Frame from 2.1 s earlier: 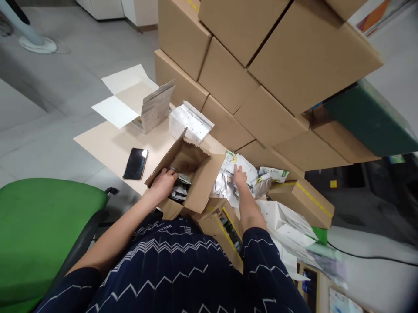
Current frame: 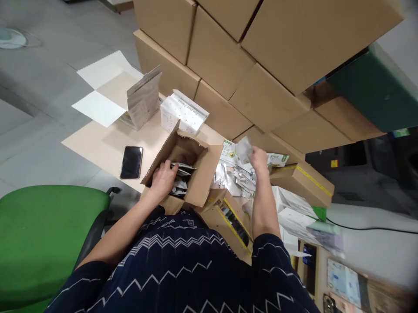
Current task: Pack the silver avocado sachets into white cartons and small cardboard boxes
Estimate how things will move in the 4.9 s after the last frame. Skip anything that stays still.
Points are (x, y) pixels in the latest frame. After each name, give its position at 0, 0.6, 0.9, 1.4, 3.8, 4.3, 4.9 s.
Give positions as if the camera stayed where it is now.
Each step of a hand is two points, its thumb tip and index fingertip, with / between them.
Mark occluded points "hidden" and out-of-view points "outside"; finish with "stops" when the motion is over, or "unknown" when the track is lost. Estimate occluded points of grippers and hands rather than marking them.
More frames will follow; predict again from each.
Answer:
silver avocado sachet: (244, 150) (181, 158) (184, 168) (188, 163) hidden hidden hidden
silver avocado sachet: (230, 154) (230, 154) (230, 154) (228, 153) (184, 153) stops
silver avocado sachet: hidden hidden hidden hidden (233, 178) (227, 174) (242, 124)
left hand: (170, 172)/(176, 167) (170, 171)/(177, 165) (171, 170)/(179, 157) (172, 170)/(180, 158) (183, 164)/(181, 163) (182, 160)/(183, 163) (180, 162)/(184, 162)
right hand: (253, 154)/(248, 149) (193, 157)/(182, 158) (180, 163)/(184, 162) (229, 150)/(232, 145) unknown

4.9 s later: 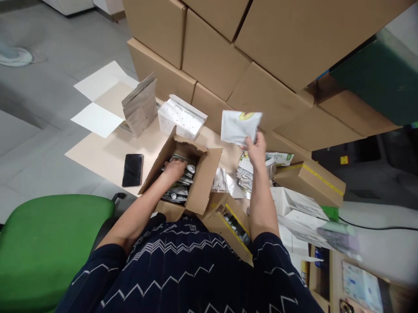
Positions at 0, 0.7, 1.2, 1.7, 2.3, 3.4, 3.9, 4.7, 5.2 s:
silver avocado sachet: (240, 127) (181, 160) (187, 164) (187, 164) (187, 164) hidden hidden hidden hidden
silver avocado sachet: (246, 163) (246, 163) (246, 163) (251, 158) (254, 147) (179, 162) (182, 160) (182, 160) hidden
left hand: (180, 167)/(185, 167) (172, 164)/(175, 161) (176, 164)/(179, 161) (176, 166)/(176, 168) (175, 168)/(177, 168) (167, 183)/(177, 175) (146, 214)/(158, 193) (157, 180)/(151, 159) (170, 198)/(174, 181)
right hand: (231, 141)/(233, 138) (191, 166)/(190, 168) (234, 149)/(233, 154) (248, 168)/(248, 164) (273, 148)/(265, 150) (180, 161)/(184, 162) (198, 158)/(197, 162) (220, 161)/(218, 142) (189, 164)/(197, 142)

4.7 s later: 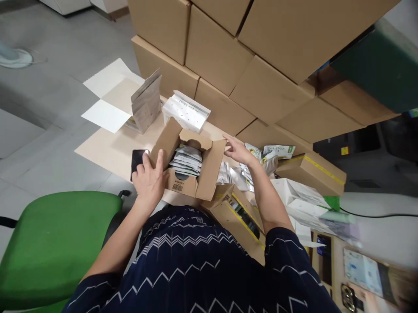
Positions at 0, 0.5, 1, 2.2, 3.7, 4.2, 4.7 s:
small brown cardboard box: (187, 162) (186, 162) (190, 166) (193, 139) (209, 113) stops
white Super Meal carton: (185, 112) (185, 112) (185, 112) (249, 147) (242, 145) (246, 154) (256, 152)
small purple packet: hidden hidden (204, 141) (191, 178) stops
left hand: (166, 172)/(160, 151) (179, 188)/(182, 173) (193, 198)/(182, 176) (181, 165)/(181, 146) unknown
right hand: (225, 154)/(222, 135) (195, 157)/(201, 136) (203, 148)/(207, 143) (268, 159)/(268, 160) (236, 163)/(236, 166) (263, 161)/(250, 163) (280, 158)/(266, 161)

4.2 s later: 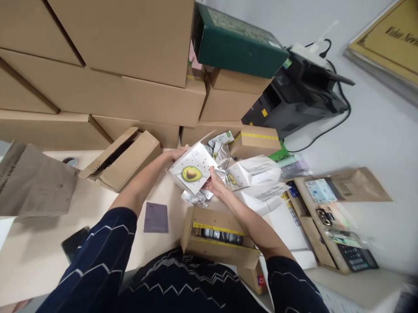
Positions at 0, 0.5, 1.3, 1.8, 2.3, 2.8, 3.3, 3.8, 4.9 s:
white Super Meal carton: (193, 168) (199, 163) (237, 169) (140, 230) (126, 258) (120, 264) (122, 250) (130, 240) (142, 245)
left hand: (189, 144)/(189, 156) (177, 138)/(182, 153) (177, 127)/(193, 135) (78, 280)/(93, 246) (106, 308)/(90, 288) (117, 301)/(115, 294) outside/(117, 291) (131, 289)/(140, 269) (141, 284)/(166, 264)
right hand: (210, 166)/(202, 173) (221, 156)/(213, 163) (250, 165)/(241, 166) (184, 212)/(174, 197) unknown

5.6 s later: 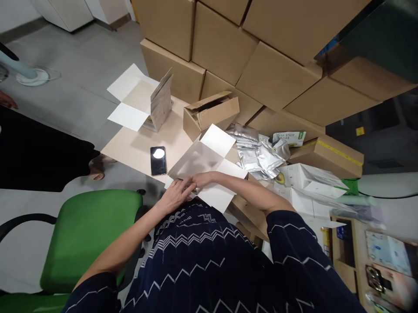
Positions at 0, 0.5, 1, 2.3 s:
small brown cardboard box: (211, 114) (209, 112) (198, 104) (196, 101)
white Super Meal carton: (201, 165) (199, 167) (193, 164) (207, 159)
left hand: (189, 195)/(195, 184) (189, 197)/(193, 190) (187, 191)/(186, 189) (200, 183)/(201, 184)

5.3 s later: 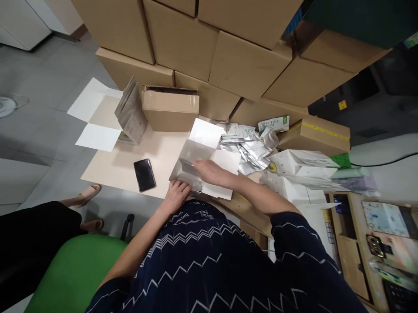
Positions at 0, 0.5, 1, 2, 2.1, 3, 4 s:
white Super Meal carton: (198, 162) (196, 163) (190, 163) (188, 159) stops
silver foil sachet: (189, 171) (190, 180) (185, 181) hidden hidden hidden hidden
silver foil sachet: hidden hidden (238, 163) (183, 177) (183, 179) (184, 177) hidden
silver foil sachet: hidden hidden hidden (256, 151) (256, 151) (257, 143) (184, 177)
left hand: (191, 190)/(192, 187) (191, 190)/(191, 182) (185, 189)/(185, 182) (185, 189)/(182, 186) (185, 189)/(182, 186) (185, 189)/(185, 187) (186, 189)/(187, 177)
right hand: (199, 171)/(191, 168) (231, 139)/(231, 137) (236, 157)/(236, 154) (178, 147)/(181, 149) unknown

